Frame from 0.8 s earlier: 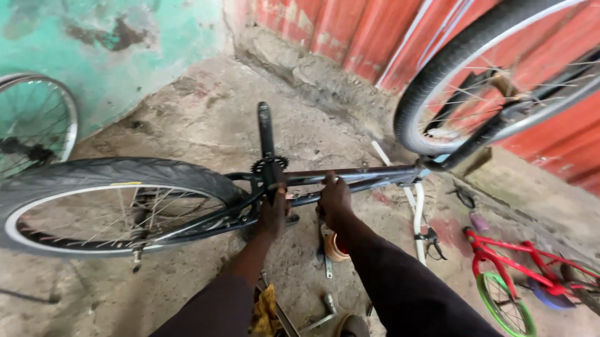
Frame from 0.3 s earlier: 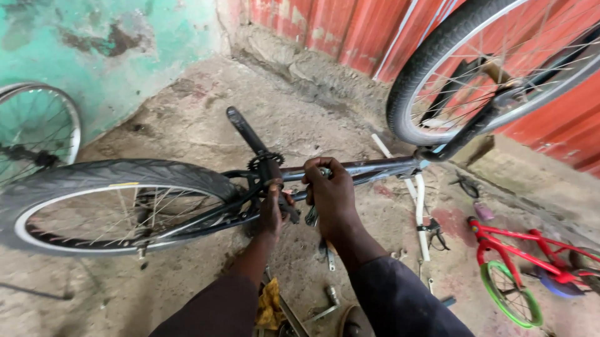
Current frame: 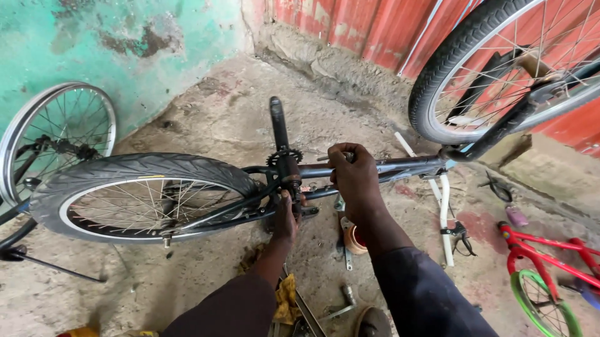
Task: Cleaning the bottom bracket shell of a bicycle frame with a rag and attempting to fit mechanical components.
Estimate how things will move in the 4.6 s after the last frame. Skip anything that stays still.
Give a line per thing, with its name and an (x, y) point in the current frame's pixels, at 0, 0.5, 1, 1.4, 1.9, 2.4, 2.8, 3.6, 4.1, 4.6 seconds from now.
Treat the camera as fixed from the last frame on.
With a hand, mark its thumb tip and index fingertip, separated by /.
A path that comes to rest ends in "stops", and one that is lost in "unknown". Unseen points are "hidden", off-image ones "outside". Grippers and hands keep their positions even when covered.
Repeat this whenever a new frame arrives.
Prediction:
metal socket wrench: (344, 180) (338, 163) (331, 179) (323, 196) (322, 197) (324, 200) (326, 198) (323, 193) (323, 190) (330, 184)
left hand: (281, 192)/(304, 197) (285, 188)/(299, 196) (287, 187)/(308, 201) (294, 180)/(302, 189) (294, 177)/(301, 185) (297, 183)/(313, 194) stops
right hand: (331, 151)/(331, 151) (323, 158)/(322, 159) (323, 179)/(325, 179) (320, 180)/(318, 182) (321, 182)/(321, 184) (324, 186)/(321, 194) (322, 187)/(322, 192) (319, 175)/(324, 193) (319, 184)/(325, 186) (330, 180)/(325, 185)

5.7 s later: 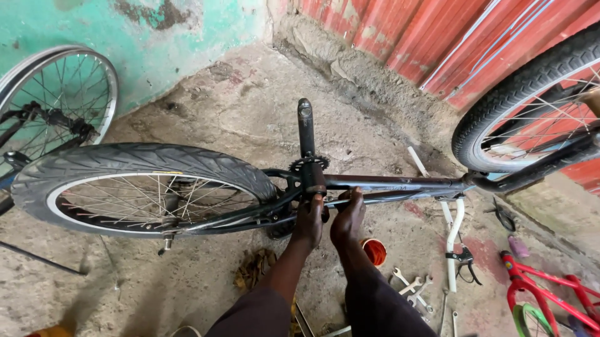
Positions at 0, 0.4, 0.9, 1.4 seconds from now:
metal socket wrench: (339, 201) (356, 199) (350, 197) (345, 201)
right hand: (361, 185)/(347, 198) (374, 177)/(374, 180) (384, 182)/(375, 178) (391, 183)/(382, 196)

